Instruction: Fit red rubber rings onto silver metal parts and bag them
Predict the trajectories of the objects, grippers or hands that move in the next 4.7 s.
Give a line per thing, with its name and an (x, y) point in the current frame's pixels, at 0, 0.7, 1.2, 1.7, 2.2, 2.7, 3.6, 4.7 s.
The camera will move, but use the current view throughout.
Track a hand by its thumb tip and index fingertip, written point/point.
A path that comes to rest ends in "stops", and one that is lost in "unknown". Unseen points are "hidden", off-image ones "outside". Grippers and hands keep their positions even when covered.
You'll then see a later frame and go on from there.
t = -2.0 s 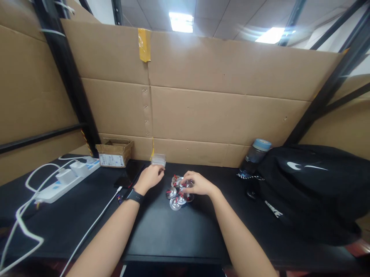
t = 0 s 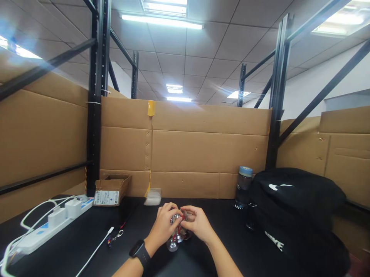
silver metal disc: (184, 216) (184, 216) (183, 214) (193, 204) (205, 214) (204, 216) hidden hidden
silver metal disc: hidden hidden hidden (164, 232) (165, 233) (173, 217) (206, 215) (204, 215)
silver metal disc: hidden hidden hidden hidden hidden hidden (168, 225) (176, 214)
red rubber piece: (183, 217) (183, 216) (180, 213) (162, 209) hidden hidden hidden hidden
left hand: (181, 218)/(183, 217) (181, 216)/(182, 218) (177, 211)/(179, 212) (160, 210)/(160, 211) (164, 235)/(166, 231) (171, 213)/(170, 214) (173, 242)/(175, 233) (175, 209)/(173, 210)
right hand: (180, 224)/(180, 209) (180, 229)/(182, 210) (178, 223)/(181, 210) (191, 210)/(195, 202) (204, 216)/(206, 209) (175, 227)/(176, 207) (203, 219)/(202, 214) (175, 228)/(180, 214)

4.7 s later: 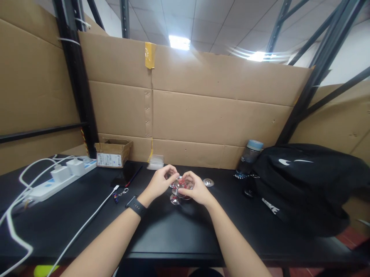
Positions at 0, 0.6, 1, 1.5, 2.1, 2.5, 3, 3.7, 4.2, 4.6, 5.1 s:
silver metal disc: (180, 180) (180, 181) (193, 170) (207, 182) (207, 182) (208, 183) (208, 183) hidden hidden hidden hidden
silver metal disc: hidden hidden hidden hidden (181, 191) (180, 191) (179, 185) (206, 174) (208, 182) stops
red rubber piece: hidden hidden hidden hidden hidden hidden (177, 185) (159, 178) (157, 183) hidden hidden
left hand: (179, 175)/(177, 176) (179, 183)/(180, 181) (168, 177)/(170, 178) (163, 185)/(163, 177) (158, 186)/(161, 185) (167, 183)/(167, 184) (179, 186)/(178, 186) (156, 178)/(155, 180) (157, 181)/(157, 181) (157, 186)/(160, 184) (169, 181)/(171, 180)
right hand: (179, 191)/(183, 180) (182, 190)/(182, 171) (193, 175)/(193, 165) (207, 184)/(208, 180) (194, 187)/(193, 178) (177, 196)/(175, 195) (179, 191)/(180, 183) (201, 176)/(203, 173) (206, 180)/(207, 179) (190, 191)/(189, 184) (180, 192)/(179, 191)

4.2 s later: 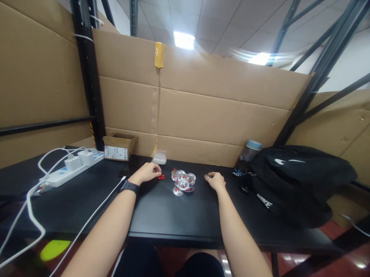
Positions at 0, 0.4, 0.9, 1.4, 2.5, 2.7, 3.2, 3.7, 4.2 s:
silver metal disc: (183, 184) (183, 184) (183, 183) (182, 183) (208, 177) stops
left hand: (162, 174)/(161, 174) (161, 179)/(164, 177) (173, 174)/(174, 173) (185, 184)/(185, 184) (163, 176)/(163, 175) (171, 177)/(173, 176) (174, 172)/(177, 173) (182, 175)/(182, 176) (179, 177)/(180, 178)
right hand: (206, 176)/(208, 175) (191, 184)/(191, 178) (183, 185)/(181, 184) (185, 179)/(183, 179) (211, 175)/(209, 174) (210, 173)/(208, 174) (181, 178)/(180, 178) (184, 172)/(183, 172) (180, 179)/(182, 175)

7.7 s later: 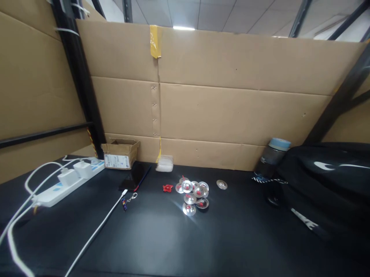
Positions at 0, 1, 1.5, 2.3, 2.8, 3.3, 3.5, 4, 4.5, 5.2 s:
silver metal disc: (187, 186) (187, 186) (187, 186) (189, 190) (189, 188) (190, 178) (189, 177) (196, 174) (222, 183) (220, 184)
red rubber piece: hidden hidden hidden hidden hidden hidden hidden (191, 175) (169, 185) hidden

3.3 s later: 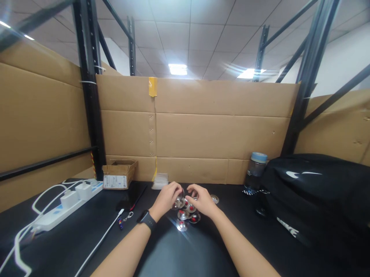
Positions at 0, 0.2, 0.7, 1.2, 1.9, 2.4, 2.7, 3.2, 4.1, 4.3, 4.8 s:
silver metal disc: (183, 194) (181, 193) (188, 189) (213, 198) (212, 199) hidden hidden hidden hidden hidden hidden
silver metal disc: hidden hidden hidden hidden (176, 194) (185, 194) (185, 196) (185, 194) (210, 198) stops
red rubber piece: hidden hidden (183, 190) (163, 202) hidden hidden hidden hidden hidden hidden hidden
left hand: (181, 190)/(181, 194) (181, 187)/(181, 190) (180, 190)/(181, 189) (164, 199)/(166, 197) (173, 194)/(181, 192) (182, 194)/(187, 189) (184, 196)/(190, 193) (183, 196)/(184, 191) (172, 204)/(175, 205) (172, 202)/(175, 204) (176, 193)/(179, 189)
right hand: (188, 198)/(187, 192) (182, 202)/(183, 188) (185, 197)/(188, 185) (215, 205)/(212, 195) (208, 196)/(208, 192) (186, 201)/(191, 196) (188, 207)/(191, 193) (184, 205)/(186, 186) (209, 203)/(210, 196) (209, 202)/(208, 195) (187, 201)/(185, 190)

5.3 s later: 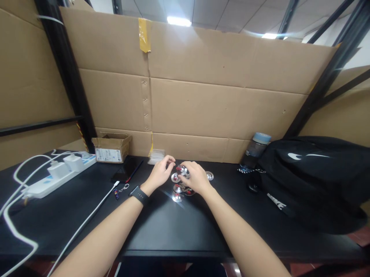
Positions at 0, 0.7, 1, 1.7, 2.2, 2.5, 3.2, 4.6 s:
silver metal disc: (183, 170) (181, 172) (185, 168) (207, 174) stops
silver metal disc: (175, 178) (175, 178) (175, 178) (175, 178) (176, 178) (176, 178) (176, 172) (184, 168)
red rubber piece: (178, 168) (177, 172) (164, 171) hidden hidden hidden hidden hidden
left hand: (175, 165)/(176, 164) (177, 171)/(178, 172) (161, 169)/(163, 170) (170, 174)/(173, 173) (174, 178)/(175, 181) (174, 178)/(174, 180) (177, 171)/(178, 172) (182, 168)/(180, 165)
right hand: (180, 177)/(180, 168) (181, 177)/(177, 167) (189, 173)/(182, 163) (206, 176)/(205, 172) (216, 170)/(216, 166) (214, 169)/(213, 166) (197, 170)/(197, 164) (177, 177)/(181, 165)

